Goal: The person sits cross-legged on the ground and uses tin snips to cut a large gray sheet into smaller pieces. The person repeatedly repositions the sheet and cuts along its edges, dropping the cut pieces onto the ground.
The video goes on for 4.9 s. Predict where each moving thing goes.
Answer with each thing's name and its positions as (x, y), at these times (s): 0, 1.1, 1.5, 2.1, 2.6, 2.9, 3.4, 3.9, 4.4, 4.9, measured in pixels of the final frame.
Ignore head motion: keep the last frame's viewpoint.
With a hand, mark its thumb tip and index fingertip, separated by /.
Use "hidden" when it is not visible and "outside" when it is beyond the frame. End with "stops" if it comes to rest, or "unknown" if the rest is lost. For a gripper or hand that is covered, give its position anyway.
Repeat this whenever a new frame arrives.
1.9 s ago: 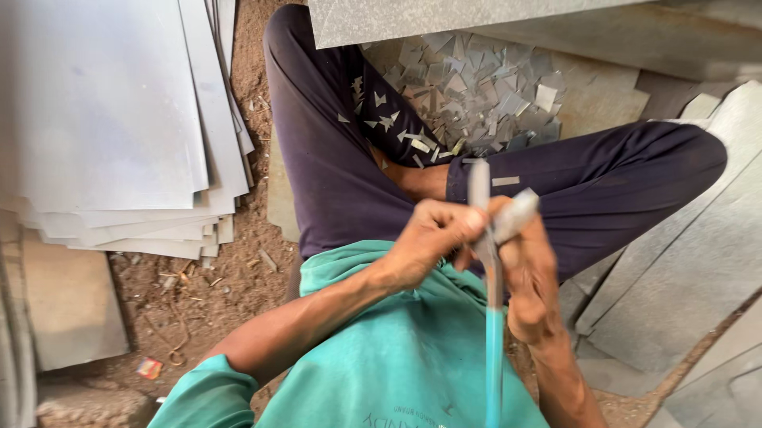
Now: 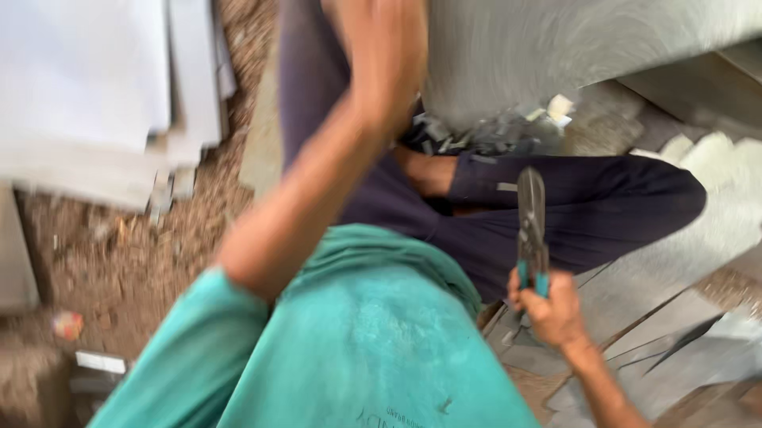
tin snips with teal handles: (532, 244) (509, 172) (500, 171) (506, 208) (490, 235) (491, 191) (488, 179) (529, 222) (510, 203) (496, 200)
large gray metal sheet: hidden (570, 107) (568, 100) (451, 77) (526, 122) (547, 91) (548, 88) (521, 92) (477, 45) (493, 54)
right hand: (523, 287)/(510, 283) (519, 232)/(509, 221) (519, 240)/(508, 227) (460, 258)/(455, 242) (479, 298)/(463, 263) (493, 271)/(469, 221) (489, 244)/(480, 233) (496, 275)/(483, 268) (463, 247)/(462, 211) (481, 248)/(480, 247)

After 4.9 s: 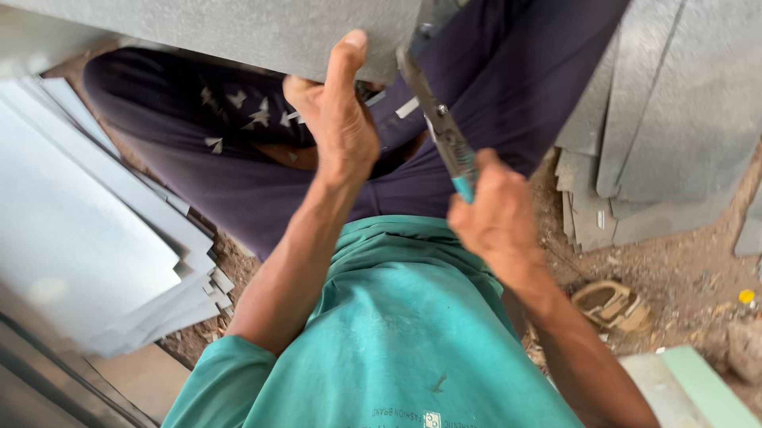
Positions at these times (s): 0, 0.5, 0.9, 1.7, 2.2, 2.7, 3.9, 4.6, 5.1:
tin snips with teal handles: (441, 128) (471, 132) (481, 141) (376, 103) (371, 96) (396, 105) (414, 86) (434, 108) (441, 100)
large gray metal sheet: (262, 31) (335, 36) outside outside outside hidden (286, 52) (292, 59) (290, 70)
left hand: (376, 30)/(381, 39) (419, 97)/(405, 95) (338, 6)/outside (255, 64)/(259, 48) (258, 59)/(267, 62) unknown
right hand: (456, 189)/(458, 185) (468, 200)/(464, 194) (469, 209)/(468, 210) (403, 188)/(385, 165) (398, 179)/(387, 160) (420, 176)/(421, 165) (441, 147)/(451, 143) (415, 189)/(395, 165) (418, 176)/(402, 164)

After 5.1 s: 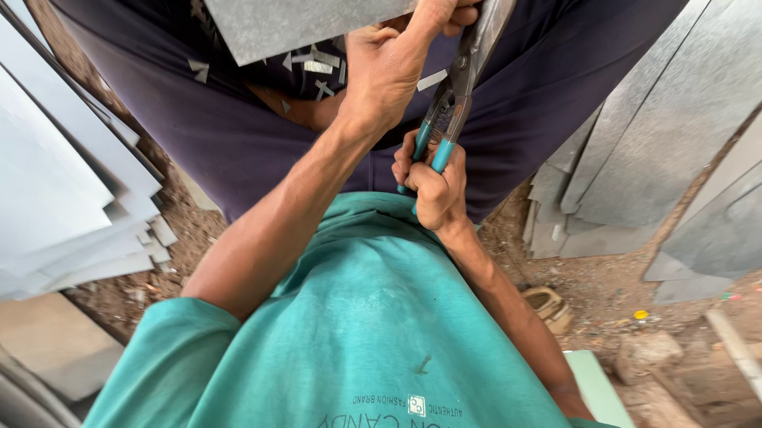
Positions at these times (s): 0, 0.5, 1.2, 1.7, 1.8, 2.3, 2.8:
tin snips with teal handles: (457, 95) (390, 126) (348, 77) (440, 146) (397, 136) (366, 82) (397, 153)
large gray metal sheet: (304, 21) (245, 7) outside outside outside outside outside
left hand: outside/(466, 2) (190, 56)/(184, 66) (230, 66)/(194, 17) (144, 27)/(146, 18) (187, 26)/(188, 13) (271, 33)/(236, 18) (472, 21)/outside
right hand: (417, 171)/(402, 155) (419, 204)/(398, 169) (397, 155)/(399, 149) (455, 228)/(439, 196) (419, 221)/(403, 190) (403, 172)/(400, 165) (409, 221)/(405, 222)

